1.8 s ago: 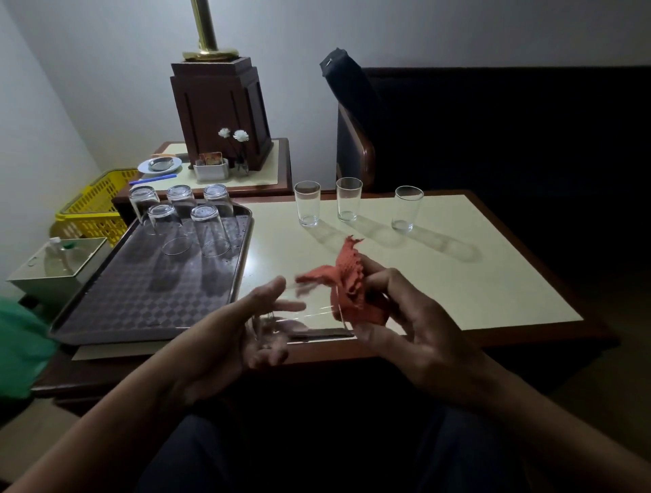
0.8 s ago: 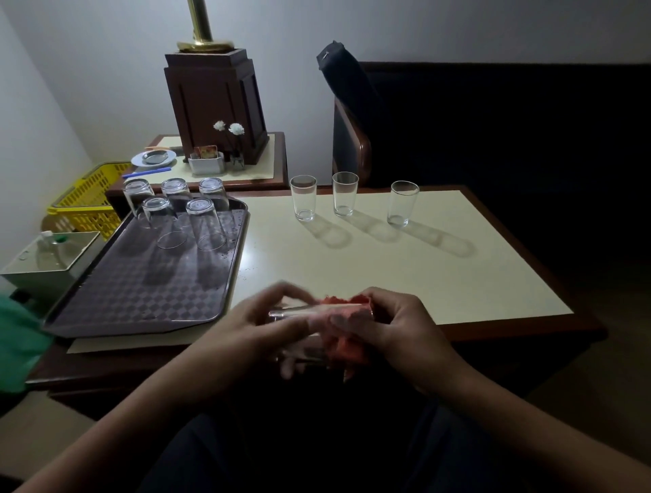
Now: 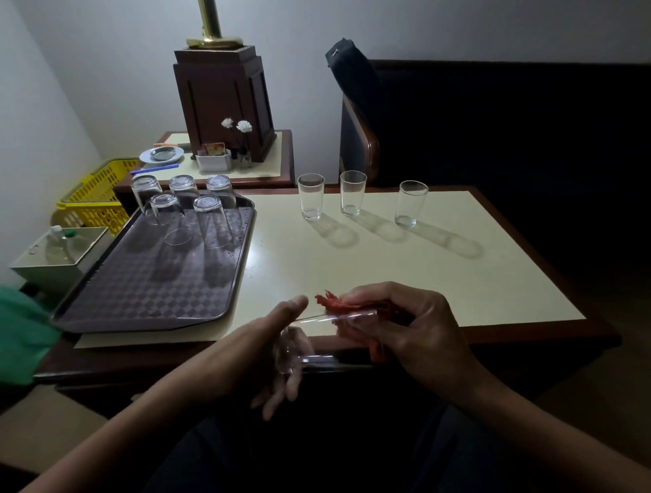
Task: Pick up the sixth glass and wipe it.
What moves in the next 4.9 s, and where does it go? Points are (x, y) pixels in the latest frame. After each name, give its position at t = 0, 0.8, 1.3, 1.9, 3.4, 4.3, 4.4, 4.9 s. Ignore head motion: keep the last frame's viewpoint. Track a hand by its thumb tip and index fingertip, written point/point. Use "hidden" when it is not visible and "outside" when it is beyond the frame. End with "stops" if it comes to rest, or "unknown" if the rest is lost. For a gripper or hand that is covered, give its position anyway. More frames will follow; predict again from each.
clear drinking glass: (325, 344) (326, 331) (318, 333) (335, 335) (344, 347) (325, 337) (322, 344) (323, 343)
red cloth: (358, 320) (362, 325) (387, 303) (366, 318) (375, 358) (359, 336) (348, 341) (365, 341)
left hand: (312, 299)/(313, 359) (330, 322)/(325, 316) (298, 322)/(301, 297) (354, 386)/(364, 311) (333, 305)/(325, 304) (321, 303)/(320, 303) (313, 297)/(319, 332) (321, 305)/(329, 332)
right hand: (357, 322)/(351, 304) (353, 319)/(349, 302) (386, 289)/(369, 283) (365, 287)/(353, 283) (335, 353)/(322, 327) (328, 373)/(329, 306) (332, 371)/(325, 306) (344, 370)/(334, 306)

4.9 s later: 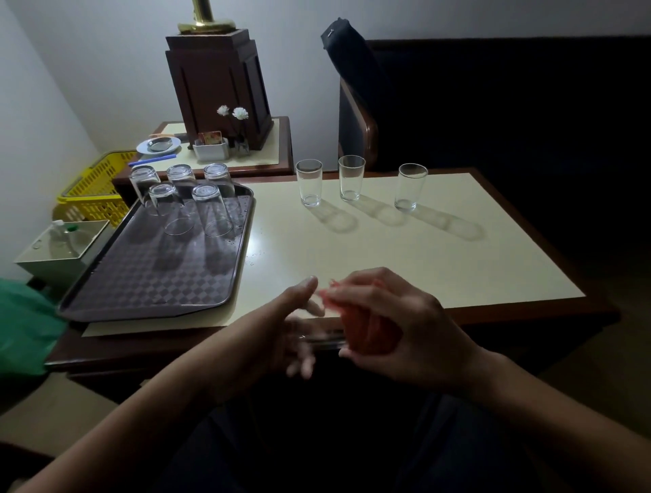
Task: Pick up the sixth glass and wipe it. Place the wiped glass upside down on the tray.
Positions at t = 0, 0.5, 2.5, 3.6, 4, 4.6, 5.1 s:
clear drinking glass: (323, 323) (335, 314) (321, 329) (315, 288) (265, 271) (147, 243) (134, 216)
red cloth: (364, 320) (372, 292) (361, 353) (392, 315) (376, 276) (291, 253) (275, 234)
left hand: (320, 286)/(330, 313) (330, 286)/(345, 308) (336, 308)/(329, 275) (309, 326)/(297, 273) (266, 282)/(241, 248) (160, 238)/(124, 218) (144, 212)/(115, 193)
right hand: (344, 348)/(333, 287) (346, 308)/(340, 275) (352, 288)/(315, 321) (357, 304)/(361, 335) (385, 274)/(372, 266) (288, 254)/(286, 241) (271, 232)/(270, 219)

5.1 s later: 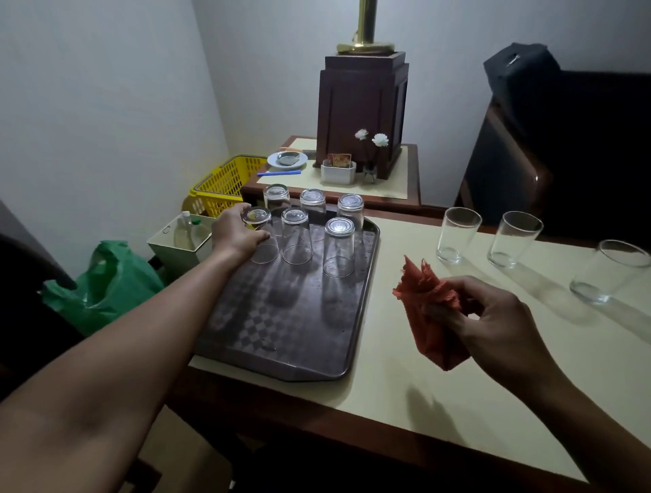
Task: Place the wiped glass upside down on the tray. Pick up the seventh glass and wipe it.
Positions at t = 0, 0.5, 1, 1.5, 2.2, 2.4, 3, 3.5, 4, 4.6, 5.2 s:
clear drinking glass: (457, 236) (457, 236) (457, 236) (501, 295) outside outside outside outside outside outside outside
red cloth: (432, 313) (497, 338) outside outside outside outside outside outside outside outside outside
left hand: (271, 235)/(248, 209) (351, 271)/(343, 249) (483, 252)/(431, 224) (519, 310)/(498, 275) outside/(516, 471) outside outside outside outside/(559, 484) outside outside/(535, 485)
right hand: (428, 309)/(428, 290) (495, 330)/(494, 310) outside outside outside outside outside outside outside outside outside

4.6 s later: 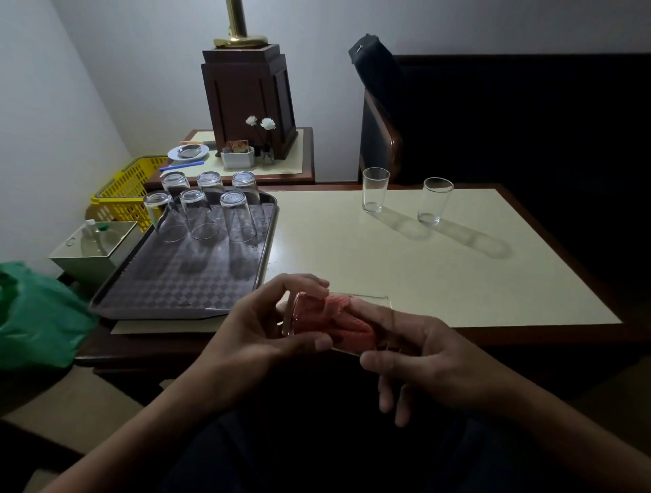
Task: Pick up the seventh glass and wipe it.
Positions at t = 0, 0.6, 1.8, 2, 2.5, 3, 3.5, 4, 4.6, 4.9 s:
clear drinking glass: (338, 324) (341, 323) (336, 332) (327, 345) (322, 334) (317, 372) (341, 350) (315, 338) (333, 354) (335, 354)
red cloth: (332, 323) (342, 327) (363, 327) (351, 343) (392, 288) (361, 330) (380, 374) (395, 358) (359, 360) (375, 352)
left hand: (326, 345)/(323, 297) (344, 343)/(333, 306) (340, 369)/(329, 303) (331, 367)/(336, 334) (314, 319)/(313, 324) (325, 351)/(327, 371) (330, 384)/(346, 308) (325, 368)/(301, 317) (333, 340)/(320, 342) (337, 348)/(327, 327)
right hand: (364, 365)/(339, 307) (370, 352)/(346, 313) (373, 342)/(366, 322) (369, 357)/(362, 330) (393, 318)/(416, 306) (366, 358)/(359, 316) (365, 351)/(347, 353) (384, 321)/(362, 344) (348, 405)/(336, 332) (346, 407)/(342, 327)

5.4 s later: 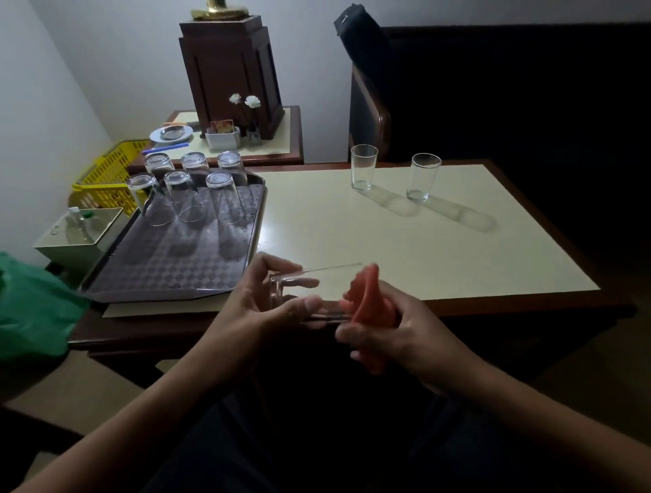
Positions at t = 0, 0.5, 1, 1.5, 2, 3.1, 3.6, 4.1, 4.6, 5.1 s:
clear drinking glass: (317, 295) (333, 337) (323, 326) (322, 330) (329, 315) (321, 310) (325, 334) (357, 331) (335, 333) (337, 325)
red cloth: (369, 315) (356, 326) (357, 326) (346, 330) (367, 307) (346, 319) (361, 300) (366, 310) (353, 329) (367, 314)
left hand: (320, 300)/(302, 277) (328, 312)/(320, 319) (327, 295)/(321, 310) (312, 284)/(338, 325) (322, 299)/(327, 314) (318, 290)/(344, 291) (319, 356)/(317, 306) (348, 323)/(340, 300) (326, 288)/(342, 328) (332, 300)/(335, 322)
right hand: (333, 342)/(341, 296) (355, 315)/(340, 281) (347, 369)/(333, 302) (341, 356)/(329, 316) (345, 349)/(344, 292) (326, 359)/(328, 295) (372, 282)/(342, 286) (351, 291)/(325, 309) (341, 368)/(334, 300) (349, 347)/(346, 290)

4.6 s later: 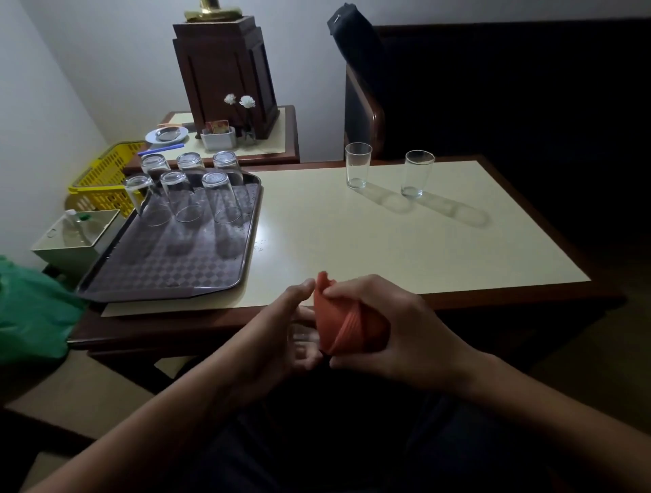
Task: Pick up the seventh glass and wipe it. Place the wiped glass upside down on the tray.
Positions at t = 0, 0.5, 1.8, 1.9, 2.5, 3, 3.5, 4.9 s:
clear drinking glass: (331, 325) (332, 318) (342, 305) (345, 313) (334, 323) (335, 309) (331, 326) (143, 240)
red cloth: (348, 321) (361, 306) (379, 308) (380, 307) (366, 284) (356, 295) (366, 304) (310, 268)
left hand: (321, 282)/(337, 321) (327, 293)/(330, 315) (348, 333)/(329, 284) (350, 339)/(342, 292) (332, 289)/(338, 324) (336, 305)/(343, 308) (350, 340)/(337, 315) (163, 244)/(130, 215)
right hand: (337, 359)/(328, 293) (344, 339)/(341, 283) (370, 264)/(349, 300) (370, 266)/(347, 297) (370, 266)/(350, 265) (358, 283)/(339, 281) (345, 309)/(345, 288) (310, 249)/(313, 243)

